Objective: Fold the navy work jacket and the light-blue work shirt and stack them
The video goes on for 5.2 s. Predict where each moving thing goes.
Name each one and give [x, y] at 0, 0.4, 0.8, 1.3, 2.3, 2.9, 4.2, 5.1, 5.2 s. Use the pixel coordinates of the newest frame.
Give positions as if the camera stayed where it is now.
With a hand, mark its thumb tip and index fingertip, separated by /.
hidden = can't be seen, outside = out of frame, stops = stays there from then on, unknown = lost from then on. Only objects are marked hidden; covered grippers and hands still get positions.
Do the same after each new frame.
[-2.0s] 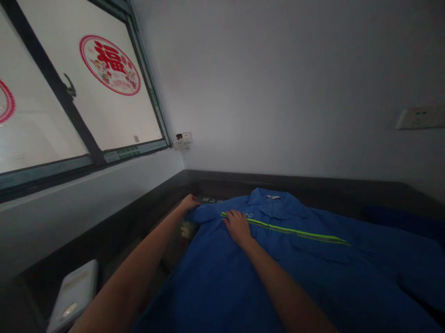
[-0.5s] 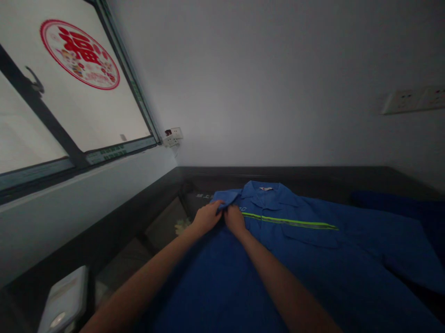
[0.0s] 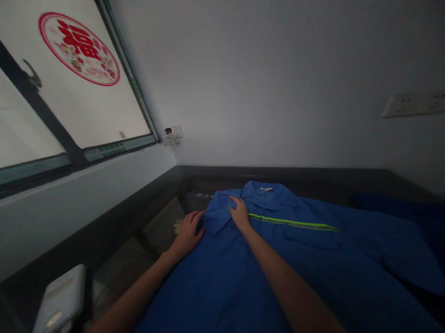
light-blue work shirt with yellow stripe: [263, 257] [263, 260] [258, 259] [253, 256] [251, 254] [260, 259] [263, 265] stops
left hand: [203, 228]/[205, 213] [193, 225]/[197, 220] [194, 227]/[199, 222] [192, 228]/[196, 225] [192, 228]/[199, 225] [195, 230]/[205, 225] [195, 224]/[198, 222] [201, 236]/[211, 226] [201, 236]/[211, 227]
right hand: [233, 207]/[230, 196] [233, 205]/[230, 197] [219, 192]/[221, 191] [218, 191]/[220, 193] [219, 188]/[216, 186] [210, 212]/[212, 204] [203, 239]/[203, 225] [288, 280]/[278, 260] [286, 284]/[277, 262]

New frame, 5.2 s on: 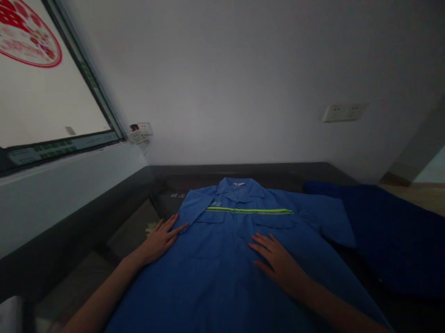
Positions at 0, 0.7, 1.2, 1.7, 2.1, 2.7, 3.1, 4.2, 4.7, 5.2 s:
left hand: [175, 237]/[186, 226] [200, 209]/[201, 200] [199, 206]/[201, 200] [265, 211]/[274, 208] [314, 224]/[313, 216] [314, 227]/[314, 216] [321, 233]/[320, 220] [275, 194]/[279, 192] [281, 195]/[282, 194] unknown
right hand: [253, 263]/[246, 247] [254, 266]/[247, 246] [261, 256]/[254, 241] [345, 206]/[348, 211] [332, 214]/[341, 224] [336, 205]/[336, 202] [325, 209]/[321, 201] [298, 220]/[308, 224] [303, 216]/[302, 212] [300, 208]/[303, 213]

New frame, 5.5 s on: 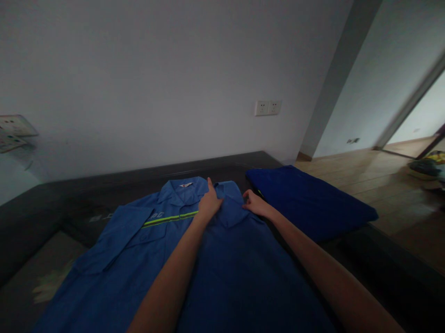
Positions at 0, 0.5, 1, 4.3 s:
light-blue work shirt with yellow stripe: [186, 259] [188, 258] [187, 257] outside
left hand: [223, 200]/[208, 179] [233, 202]/[231, 191] [238, 211]/[232, 196] unknown
right hand: [243, 208]/[242, 198] [244, 198]/[239, 193] [241, 207]/[236, 196] [180, 227]/[171, 227]

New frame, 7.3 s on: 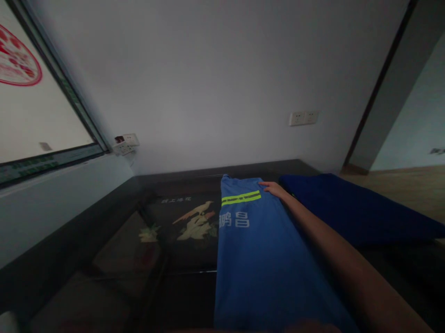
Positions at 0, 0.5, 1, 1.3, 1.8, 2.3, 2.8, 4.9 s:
light-blue work shirt with yellow stripe: [259, 254] [261, 256] [265, 256] [267, 266] [276, 271] [275, 273] [278, 274] [274, 302]
right hand: [264, 191]/[259, 184] [268, 198]/[262, 190] [269, 197]/[264, 190] [274, 203]/[271, 197] [281, 195]/[274, 193] [281, 204]/[282, 201] [284, 212]/[282, 207] unknown

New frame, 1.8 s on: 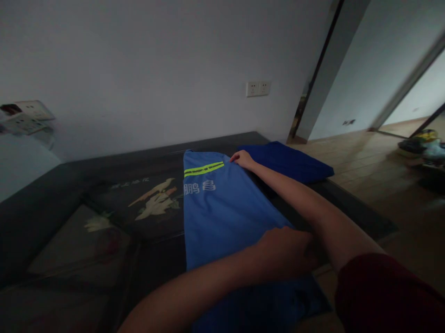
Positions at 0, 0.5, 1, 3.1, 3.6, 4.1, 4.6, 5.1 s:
light-blue work shirt with yellow stripe: [229, 222] [230, 224] [231, 224] [227, 243] [227, 243] [219, 224] [217, 218] [215, 218]
left hand: [319, 257]/[312, 258] [327, 284]/[318, 256] [335, 307]/[326, 276] unknown
right hand: [236, 162]/[230, 162] [236, 171]/[237, 168] [238, 176]/[236, 173] unknown

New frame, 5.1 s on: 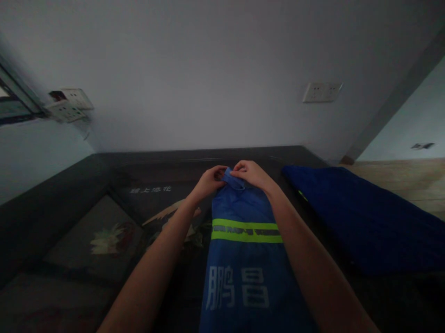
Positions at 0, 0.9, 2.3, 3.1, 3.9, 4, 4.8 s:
left hand: [225, 184]/[228, 170] [222, 183]/[228, 171] [222, 182]/[222, 184] [229, 184]/[229, 179] [228, 181]/[226, 183] [228, 181]/[226, 183] [226, 180]/[223, 179]
right hand: [230, 174]/[233, 173] [229, 180]/[231, 178] [229, 165]/[230, 175] [235, 173]/[238, 182] [229, 176]/[236, 180] [227, 177]/[234, 179] [231, 167]/[231, 173]

